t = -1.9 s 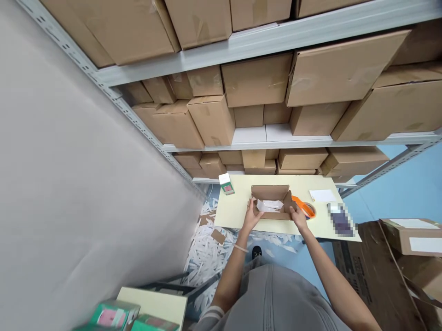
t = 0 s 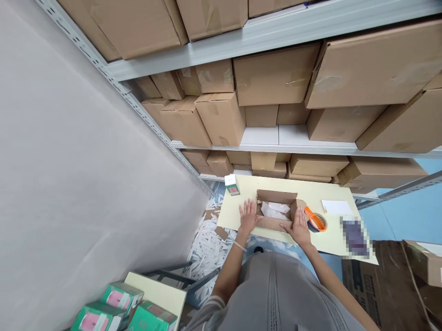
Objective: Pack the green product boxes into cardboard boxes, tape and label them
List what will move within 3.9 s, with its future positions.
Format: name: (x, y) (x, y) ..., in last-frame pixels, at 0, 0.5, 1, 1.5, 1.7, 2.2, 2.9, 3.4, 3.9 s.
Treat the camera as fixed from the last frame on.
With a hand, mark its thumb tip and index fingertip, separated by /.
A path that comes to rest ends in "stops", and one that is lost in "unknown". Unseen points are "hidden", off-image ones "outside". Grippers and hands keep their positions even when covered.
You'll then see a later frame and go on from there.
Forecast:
green product box: (232, 185) (232, 185) (234, 186) (234, 188) (234, 185) (266, 195) (277, 202) stops
left hand: (263, 212)/(254, 199) (242, 184)/(234, 169) (234, 189)/(237, 172) (234, 191)/(236, 184) (233, 190)/(235, 184) (259, 203)/(258, 193) (271, 209)/(267, 201) (266, 211)/(269, 203) (276, 205)/(274, 200)

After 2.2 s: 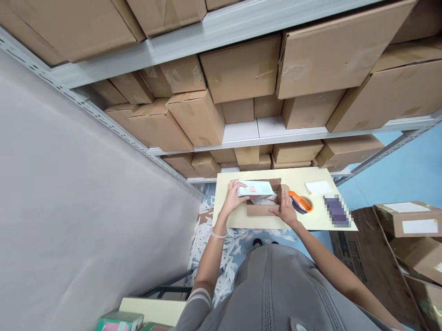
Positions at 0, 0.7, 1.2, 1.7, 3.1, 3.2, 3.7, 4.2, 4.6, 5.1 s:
green product box: (254, 188) (267, 192) (268, 193) (268, 194) (262, 195) (262, 195) (262, 195) (262, 195) hidden hidden
left hand: (248, 198)/(246, 188) (261, 201)/(256, 194) (257, 204)/(258, 196) (265, 196)/(263, 192) (255, 213)/(252, 200) (256, 213)/(253, 201) (249, 199)/(249, 198) (247, 198)/(240, 182) (248, 198)/(255, 185) (260, 206)/(257, 193)
right hand: (269, 208)/(283, 192) (271, 207)/(286, 188) (270, 206)/(283, 188) (270, 207)/(283, 189) (271, 210)/(273, 195) (271, 210)/(273, 196) (275, 195)/(272, 186) (275, 193)/(282, 177) (278, 196)/(272, 182) (272, 204)/(273, 191)

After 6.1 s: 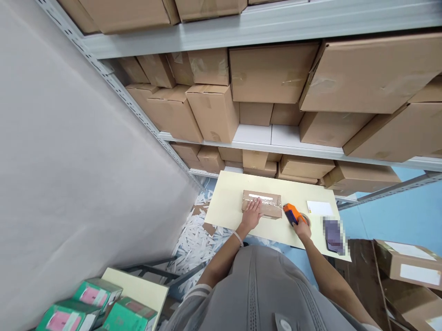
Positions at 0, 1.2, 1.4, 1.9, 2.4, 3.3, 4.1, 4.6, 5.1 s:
orange and blue tape dispenser: (294, 215) (266, 203) (266, 203) (266, 204) (260, 200) (260, 197) (261, 200) (295, 200) (304, 205)
left hand: (262, 215)/(262, 201) (252, 200)/(256, 199) (254, 199)/(257, 200) (257, 200)/(254, 200) (243, 194)/(240, 195) (243, 197)/(242, 201) (260, 213)/(251, 196) unknown
right hand: (294, 221)/(295, 219) (274, 191)/(276, 202) (274, 191)/(276, 202) (274, 192)/(276, 203) (269, 190)/(271, 200) (269, 190)/(271, 201) (267, 189)/(270, 197) (302, 188)/(307, 197) (309, 195)/(316, 203)

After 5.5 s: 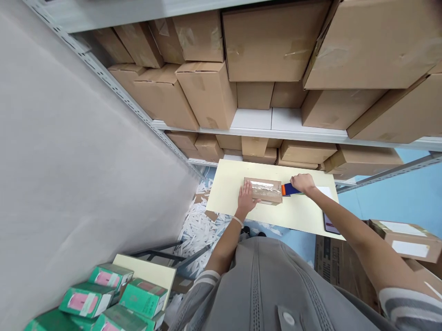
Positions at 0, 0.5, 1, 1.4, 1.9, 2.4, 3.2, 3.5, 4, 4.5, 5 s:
small brown cardboard box: (263, 191) (262, 190) (261, 183) (261, 184) (260, 184) (262, 182) (262, 184) (261, 184) (251, 182) stops
orange and blue tape dispenser: (291, 188) (295, 191) (292, 193) (288, 189) (288, 189) (303, 203) (280, 212) (280, 212) (272, 192) (272, 192) (271, 202)
left hand: (259, 197)/(250, 183) (257, 197)/(250, 182) (257, 177)/(252, 170) (257, 174)/(248, 177) (277, 199)/(283, 187) (279, 192)/(281, 183) (281, 192)/(282, 183) (250, 200)/(259, 187) (258, 202)/(256, 186) (263, 200)/(263, 183) (262, 199)/(262, 183)
right hand: (294, 180)/(296, 184) (294, 184)/(298, 190) (295, 198)/(292, 189) (293, 191)/(290, 186) (291, 190)/(287, 184) (307, 206)/(304, 199) (284, 213)/(282, 206) (284, 214)/(283, 207) (274, 192)/(275, 188) (273, 194)/(276, 188) (276, 206)/(274, 198)

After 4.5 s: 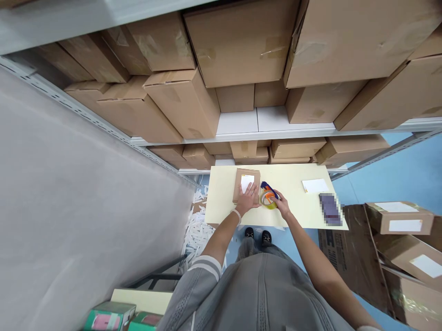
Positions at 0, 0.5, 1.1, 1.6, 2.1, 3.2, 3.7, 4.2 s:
orange and blue tape dispenser: (269, 195) (271, 207) (273, 186) (272, 188) (266, 184) (276, 197) (276, 197) (293, 201)
right hand: (271, 197)/(273, 190) (276, 210)/(273, 201) (276, 186)/(267, 183) (274, 187)/(271, 186) (268, 186)/(262, 183) (277, 201)/(271, 197) (282, 197)/(271, 194) (294, 217)/(285, 207)

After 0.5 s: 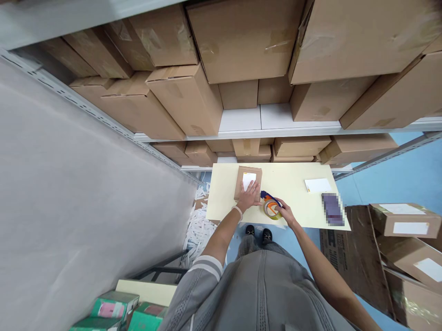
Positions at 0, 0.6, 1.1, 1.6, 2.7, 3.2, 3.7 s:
orange and blue tape dispenser: (271, 205) (274, 185) (273, 187) (268, 183) (277, 196) (277, 195) (294, 200)
right hand: (277, 208)/(274, 200) (277, 184)/(268, 182) (275, 185)/(273, 184) (269, 184)/(263, 181) (279, 199)/(273, 195) (283, 195)/(272, 192) (295, 216)/(286, 206)

